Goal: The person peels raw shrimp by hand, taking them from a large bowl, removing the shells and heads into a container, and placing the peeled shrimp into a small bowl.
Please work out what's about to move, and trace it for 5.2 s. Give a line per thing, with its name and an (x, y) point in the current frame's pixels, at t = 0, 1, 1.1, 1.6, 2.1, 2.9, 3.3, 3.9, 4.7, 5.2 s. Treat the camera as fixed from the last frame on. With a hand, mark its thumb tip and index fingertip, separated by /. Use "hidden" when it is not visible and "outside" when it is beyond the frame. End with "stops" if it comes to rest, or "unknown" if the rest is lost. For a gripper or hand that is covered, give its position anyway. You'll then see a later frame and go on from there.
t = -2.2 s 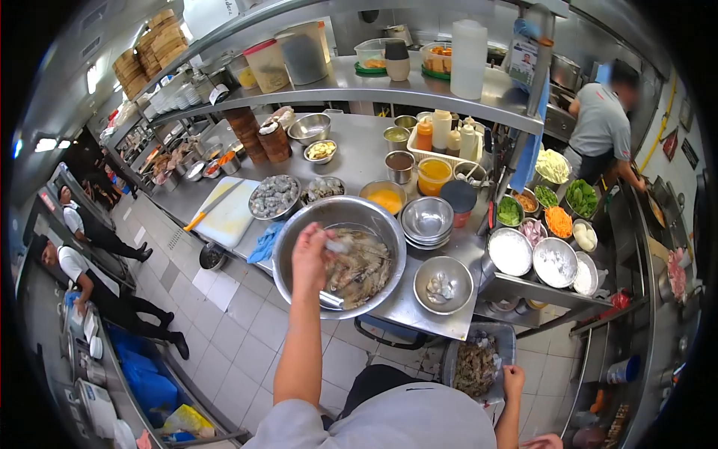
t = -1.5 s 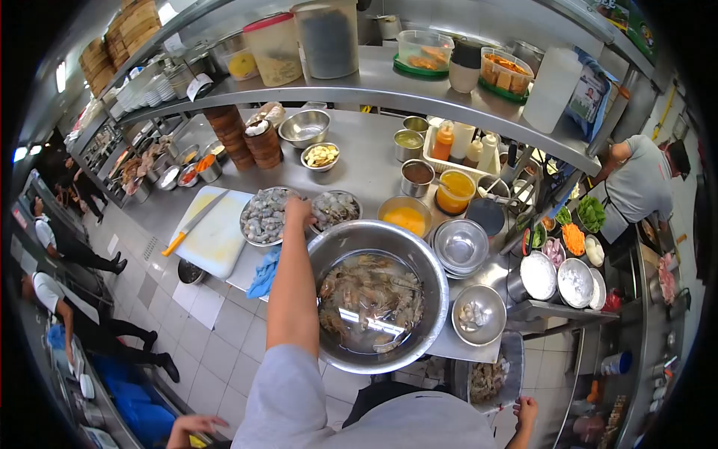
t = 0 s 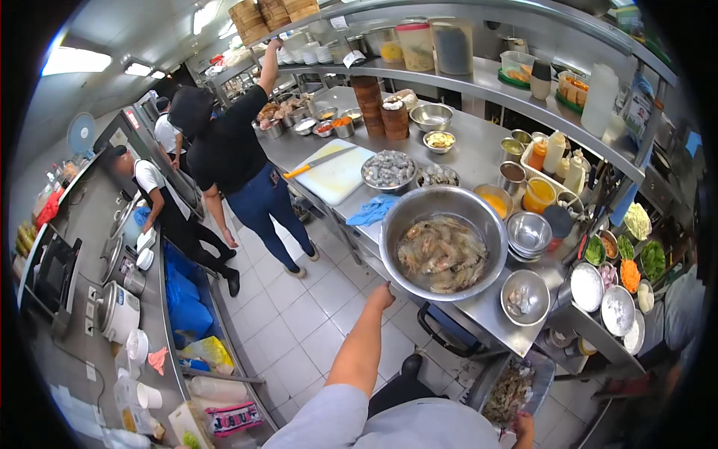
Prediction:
raw shrimp: hidden hidden hidden hidden hidden hidden hidden hidden (540, 359) (555, 385)
left hand: (392, 296)/(388, 279) (377, 319)/(378, 304) (377, 310)/(377, 295) (388, 287)/(389, 272) (389, 280)/(390, 271) (381, 307)/(380, 293) (412, 254)/(412, 247) (425, 255)/(431, 243) (536, 362)/(552, 332) (552, 382)/(562, 376)
right hand: (515, 412)/(515, 410) (503, 395)/(502, 396) (504, 394)/(503, 394) (500, 398)/(501, 395) (500, 396)/(502, 393) (505, 405)/(507, 402) (501, 414)/(501, 411) (503, 402)/(505, 397) (537, 362)/(544, 354) (556, 384)/(555, 384)

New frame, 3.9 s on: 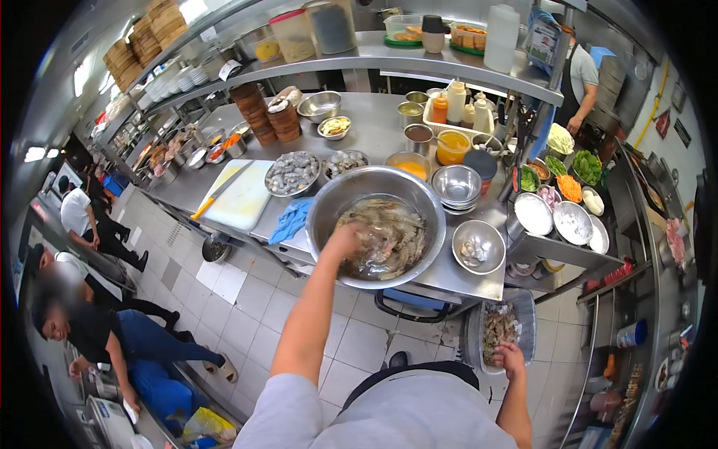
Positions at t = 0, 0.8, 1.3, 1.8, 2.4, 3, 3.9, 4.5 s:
raw shrimp: hidden (521, 296) (546, 312) (553, 311) (550, 296) (543, 300) (500, 255) hidden
left hand: (361, 246)/(362, 231) (518, 301)/(520, 267) (542, 310)/(547, 301) (553, 314)/(556, 303) (553, 300)/(555, 293) (544, 299)/(543, 293) (500, 260)/(493, 246) (385, 254)/(384, 247)
right hand: (501, 347)/(501, 341) (519, 301)/(522, 290) (546, 310)/(545, 310) (552, 310)/(550, 311) (552, 314)/(559, 300) (548, 305)/(542, 309) (542, 314)/(544, 308) (529, 355)/(529, 350)

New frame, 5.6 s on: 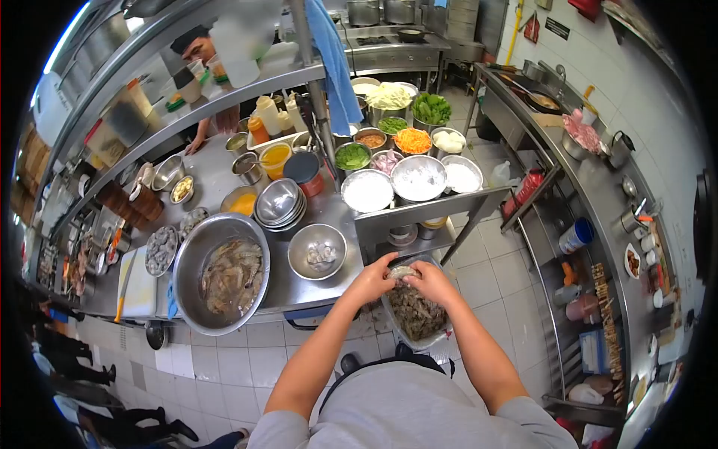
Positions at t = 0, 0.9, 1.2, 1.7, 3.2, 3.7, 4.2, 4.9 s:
raw shrimp: (402, 272) (410, 271) (410, 269) (392, 266) (313, 251) hidden hidden hidden
left hand: (396, 285)/(395, 258) (407, 277)/(405, 260) (405, 277)/(407, 264) (398, 272)/(400, 259) (314, 250)/(299, 237) (231, 273)/(231, 265) (233, 277)/(227, 270) (364, 289)/(368, 261)
right hand: (406, 277)/(411, 268) (405, 273)/(409, 272) (411, 270)/(409, 268) (429, 271)/(431, 261) (430, 301)/(435, 287) (448, 316)/(449, 313) (435, 316)/(434, 312) (369, 280)/(367, 261)

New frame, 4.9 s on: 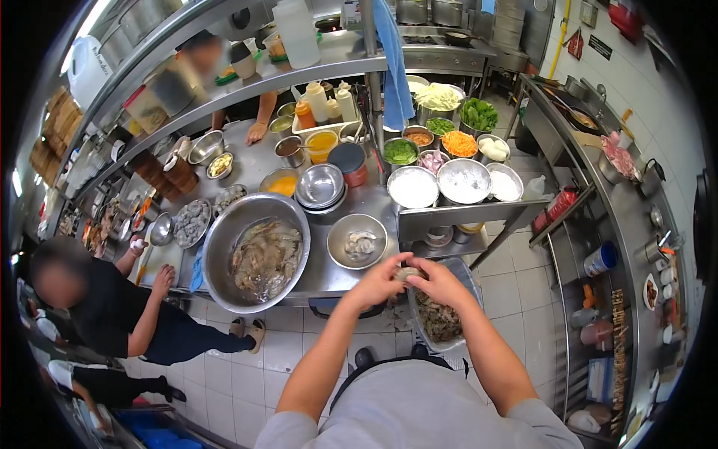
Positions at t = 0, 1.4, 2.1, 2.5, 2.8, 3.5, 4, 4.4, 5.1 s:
raw shrimp: (406, 274) (440, 278) (428, 275) (418, 281) (409, 288) hidden hidden hidden hidden
raw shrimp: hidden hidden hidden hidden hidden hidden hidden (250, 248) (344, 236)
left hand: (405, 283)/(411, 256) (439, 286)/(446, 267) (422, 276)/(421, 271) (416, 287)/(409, 280) (407, 291)/(401, 286) (266, 259)/(261, 254) (290, 249)/(286, 250) (246, 233)/(250, 236) (329, 240)/(336, 219)
right hand: (410, 275)/(410, 255) (452, 269)/(450, 268) (436, 276)/(431, 284) (427, 275)/(433, 280) (449, 263)/(452, 269) (461, 315)/(461, 311) (435, 305)/(434, 300) (371, 259)/(373, 237) (345, 241)/(345, 245)

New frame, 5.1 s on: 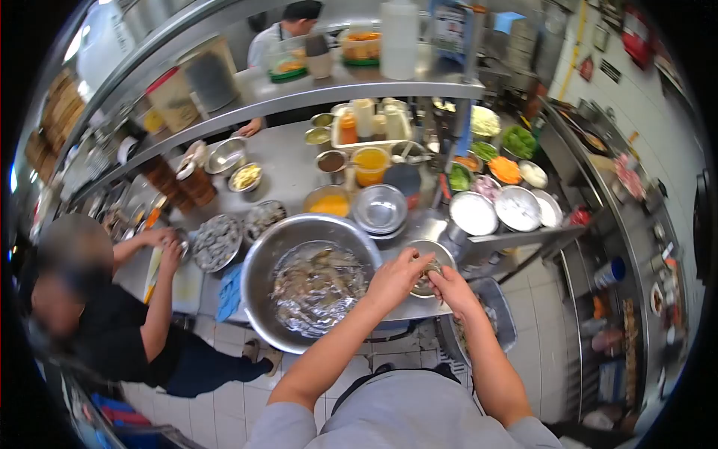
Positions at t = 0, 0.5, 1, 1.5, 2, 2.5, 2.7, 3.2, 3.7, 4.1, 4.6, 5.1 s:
raw shrimp: (432, 267) (496, 290) (500, 300) (506, 303) (508, 307) (510, 301) (511, 309) (492, 319) (510, 311) (499, 294) (493, 298) (495, 300)
left hand: (418, 272)/(428, 251) (492, 291)/(494, 276) (495, 306)/(498, 286) (509, 310)/(511, 298) (510, 317)/(512, 297) (508, 303)/(509, 288) (503, 306)/(502, 309) (492, 309)/(489, 315) (510, 302)/(509, 302) (503, 294)/(496, 286) (494, 297)/(494, 295) (492, 286)/(491, 282)
right hand: (430, 272)/(429, 276) (497, 291)/(497, 293) (497, 300)/(497, 301) (511, 303)/(506, 302) (513, 293)/(513, 290) (515, 301)/(513, 287) (516, 313)/(514, 297) (498, 321)/(498, 311) (515, 296)/(511, 299) (511, 298)/(511, 291) (500, 298)/(500, 294) (501, 307)/(505, 304)

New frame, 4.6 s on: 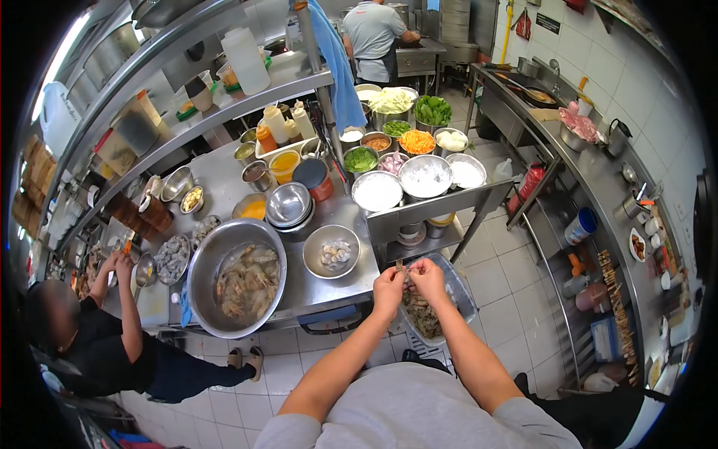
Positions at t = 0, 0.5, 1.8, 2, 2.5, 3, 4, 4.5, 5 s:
raw shrimp: (403, 271) (400, 272) (374, 292) (338, 284) (181, 220) (196, 227) hidden hidden hidden
raw shrimp: hidden hidden hidden hidden hidden hidden (225, 270) (381, 263) (415, 269)
left hand: (403, 270)/(405, 267) (393, 258)/(395, 255) (367, 296)/(366, 288) (331, 278)/(332, 273) (184, 225)/(184, 224) (190, 227)/(190, 218) (228, 270)/(232, 268) (374, 277)/(378, 255) (411, 271)/(411, 255)
right hand: (410, 269)/(411, 266) (406, 278)/(410, 275) (379, 288)/(377, 291) (397, 272)/(394, 274) (433, 305)/(436, 297) (439, 321)/(441, 318) (306, 271)/(304, 252) (380, 269)/(377, 272) (415, 270)/(418, 271)

